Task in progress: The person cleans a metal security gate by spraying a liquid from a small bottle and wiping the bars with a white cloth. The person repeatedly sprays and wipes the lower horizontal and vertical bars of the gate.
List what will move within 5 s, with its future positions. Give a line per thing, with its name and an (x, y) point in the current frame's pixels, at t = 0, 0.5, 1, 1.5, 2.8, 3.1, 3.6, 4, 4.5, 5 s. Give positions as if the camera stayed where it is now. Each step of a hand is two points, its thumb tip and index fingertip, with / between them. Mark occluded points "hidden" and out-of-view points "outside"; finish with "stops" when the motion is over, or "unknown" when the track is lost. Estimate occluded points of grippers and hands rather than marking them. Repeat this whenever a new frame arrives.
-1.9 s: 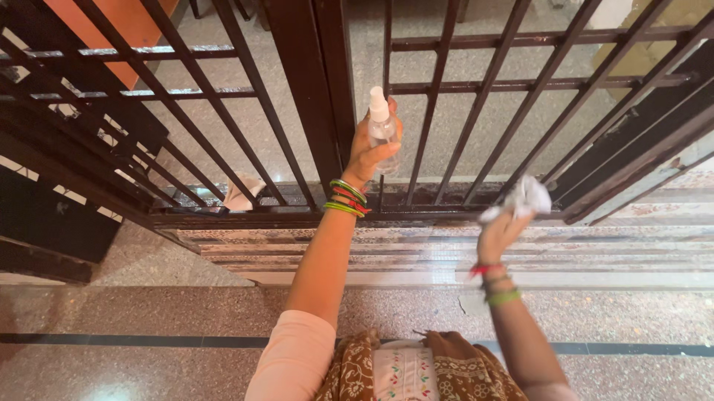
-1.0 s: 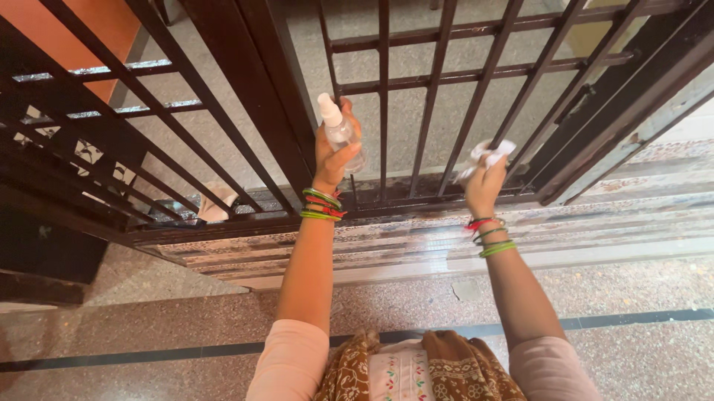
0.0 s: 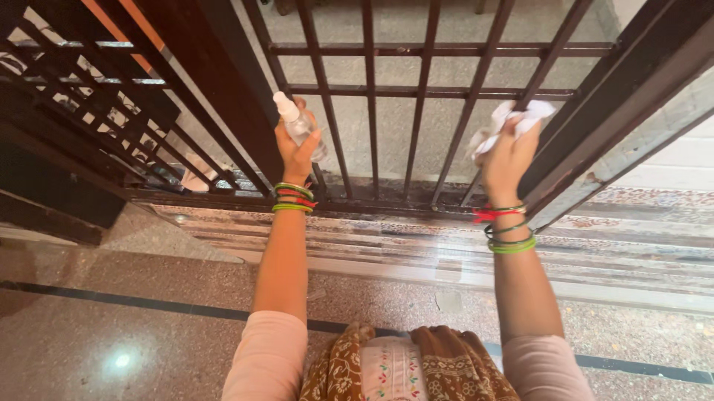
white cloth: (513, 119) (462, 195) (573, 112) (542, 140) (487, 207) (478, 209) (481, 214) (468, 219) (456, 205) (453, 207)
left hand: (317, 130)/(305, 105) (314, 131)/(304, 117) (318, 130)/(307, 111) (318, 131)/(310, 120) (316, 131)/(306, 112) (314, 131)/(307, 119) (314, 130)/(304, 108) (316, 131)/(308, 119) (315, 129)/(306, 116) (308, 129)/(297, 116)
right hand: (513, 120)/(508, 118) (466, 201)/(465, 184) (548, 116)/(566, 106) (533, 135)/(541, 124) (486, 220)/(491, 205) (470, 217)/(470, 198) (468, 215)/(471, 196) (466, 230)/(462, 208) (440, 211)/(442, 191) (436, 212)/(438, 191)

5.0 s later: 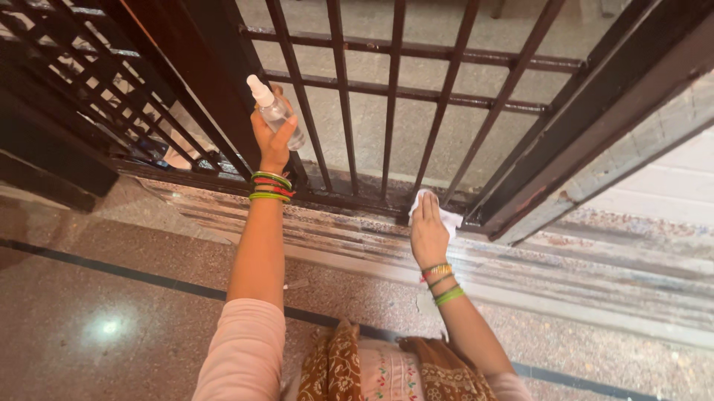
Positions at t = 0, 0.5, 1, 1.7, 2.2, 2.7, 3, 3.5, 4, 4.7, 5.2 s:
small clear spray bottle: (276, 114) (273, 116) (277, 114) (282, 123) (283, 120) (280, 122) (281, 122) (282, 123) (284, 127) (284, 131) (283, 133)
white cloth: (435, 214) (428, 213) (395, 205) (402, 211) (369, 221) (370, 201) (369, 207) (362, 214) (344, 197) (328, 212) (324, 203)
left hand: (293, 121)/(285, 107) (290, 119)/(279, 96) (297, 119)/(279, 91) (301, 122)/(280, 107) (301, 122)/(281, 108) (299, 124)/(279, 109) (299, 125)/(281, 110) (299, 125)/(281, 109) (299, 129)/(283, 114) (298, 134)/(283, 118) (297, 137)/(283, 121)
right hand: (418, 216)/(423, 196) (414, 219)/(415, 200) (382, 219)/(383, 201) (385, 217)/(389, 206) (362, 229)/(366, 215) (360, 214)/(359, 192) (358, 218)/(357, 195) (352, 226)/(350, 207) (332, 209)/(332, 188) (321, 224)/(321, 204) (303, 210)/(307, 193)

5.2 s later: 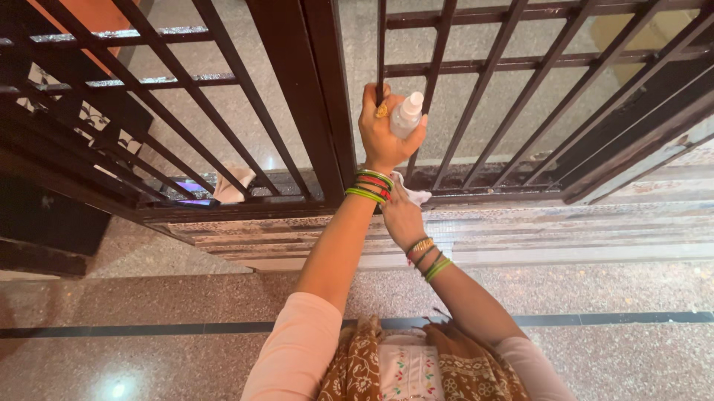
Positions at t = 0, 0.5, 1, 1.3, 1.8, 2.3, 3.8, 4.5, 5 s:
small clear spray bottle: (405, 116) (405, 116) (403, 112) (403, 116) (403, 117) (415, 115) (394, 108) (390, 108) (386, 107)
white cloth: (407, 192) (411, 200) (525, 182) (513, 178) (421, 173) (436, 190) (466, 174) (451, 172) (405, 174)
left hand: (424, 117)/(406, 103) (424, 115)/(405, 101) (423, 108)/(402, 97) (424, 110)/(404, 101) (423, 111)/(402, 103) (433, 112)/(413, 99) (417, 103)/(389, 82) (417, 99)/(391, 91) (412, 100)/(386, 90)
right hand: (386, 204)/(384, 186) (402, 220)/(394, 198) (479, 200)/(507, 175) (460, 196)/(479, 166) (375, 204)/(378, 180) (395, 214)/(405, 186) (436, 195)/(440, 168) (421, 200)/(427, 164) (388, 200)/(380, 168)

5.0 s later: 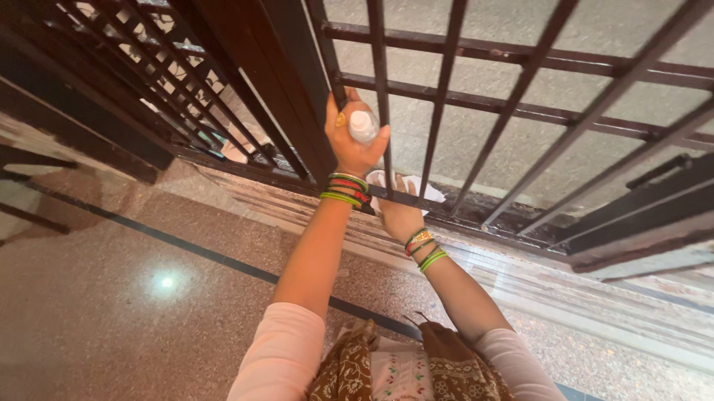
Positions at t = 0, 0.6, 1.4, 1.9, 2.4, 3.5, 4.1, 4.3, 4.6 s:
small clear spray bottle: (363, 126) (368, 116) (362, 118) (363, 117) (363, 113) (367, 112) (369, 116) stops
white cloth: (402, 190) (508, 246) (551, 247) (553, 244) (552, 243) (705, 154) (575, 218) (558, 244) (586, 170)
left hand: (388, 126)/(369, 110) (394, 118)/(366, 88) (390, 119)/(362, 88) (391, 119)/(365, 91) (391, 114)/(363, 85) (392, 116)/(363, 82) (395, 118)/(367, 85) (392, 117)/(364, 85) (393, 119)/(366, 91)
right hand: (379, 211)/(378, 178) (500, 261)/(492, 234) (548, 260)/(554, 242) (551, 256)/(556, 236) (546, 259)/(551, 245) (665, 162)/(693, 145) (556, 223)/(577, 213) (543, 244)/(564, 235) (580, 186)/(598, 165)

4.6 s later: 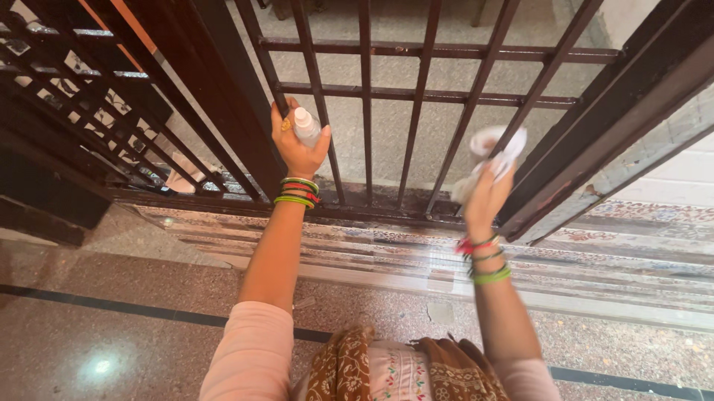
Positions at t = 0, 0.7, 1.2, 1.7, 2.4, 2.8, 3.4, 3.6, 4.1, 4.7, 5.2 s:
small clear spray bottle: (307, 127) (307, 130) (302, 130) (304, 130) (302, 133) (303, 133) (302, 133) (304, 132) (309, 146) stops
white cloth: (493, 153) (465, 193) (436, 197) (459, 134) (427, 203) (405, 183) (399, 166) (395, 191) (377, 179) (368, 177) (374, 214)
left hand: (329, 126)/(302, 104) (330, 127)/(303, 107) (324, 128)/(297, 106) (325, 127)/(303, 111) (323, 130)/(297, 109) (324, 129)/(303, 116) (323, 132)/(298, 111) (323, 133)/(293, 106) (328, 147)/(309, 131) (328, 149)/(311, 135) (325, 153)/(311, 138)
right hand: (491, 167)/(502, 148) (465, 190)/(469, 183) (431, 210)/(449, 190) (467, 128)/(461, 120) (424, 210)/(426, 195) (402, 194)/(403, 174) (402, 162)/(395, 156) (397, 187)/(392, 181) (376, 190)/(382, 168) (372, 180)/(370, 167) (364, 224)/(375, 207)

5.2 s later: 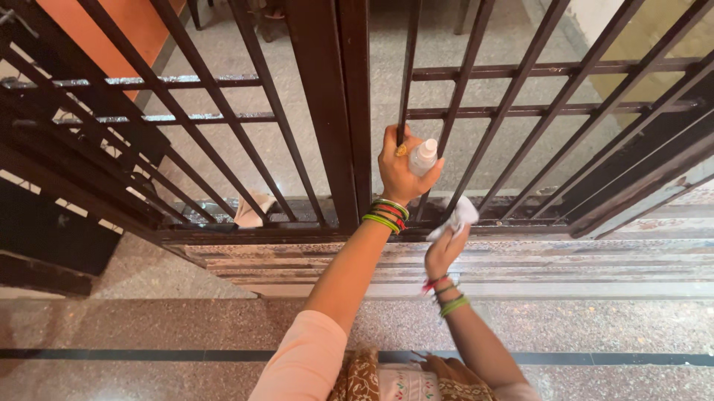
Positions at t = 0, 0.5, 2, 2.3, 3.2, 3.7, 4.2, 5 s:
small clear spray bottle: (423, 157) (420, 166) (429, 170) (450, 143) (447, 156) stops
white cloth: (459, 216) (449, 139) (460, 211) (440, 202) (466, 219) (466, 218) (508, 222) (499, 207)
left hand: (441, 160)/(424, 146) (444, 168)/(426, 153) (452, 167)/(424, 157) (461, 158)/(440, 147) (468, 151)/(437, 145) (470, 150)/(437, 145) (465, 146)/(437, 141) (470, 144)/(438, 139)
right hand: (450, 228)/(458, 209) (458, 143)/(449, 133) (444, 240)/(448, 213) (430, 227)/(436, 199) (455, 238)/(466, 207) (472, 237)/(467, 211) (514, 237)/(519, 227) (497, 225)/(494, 204)

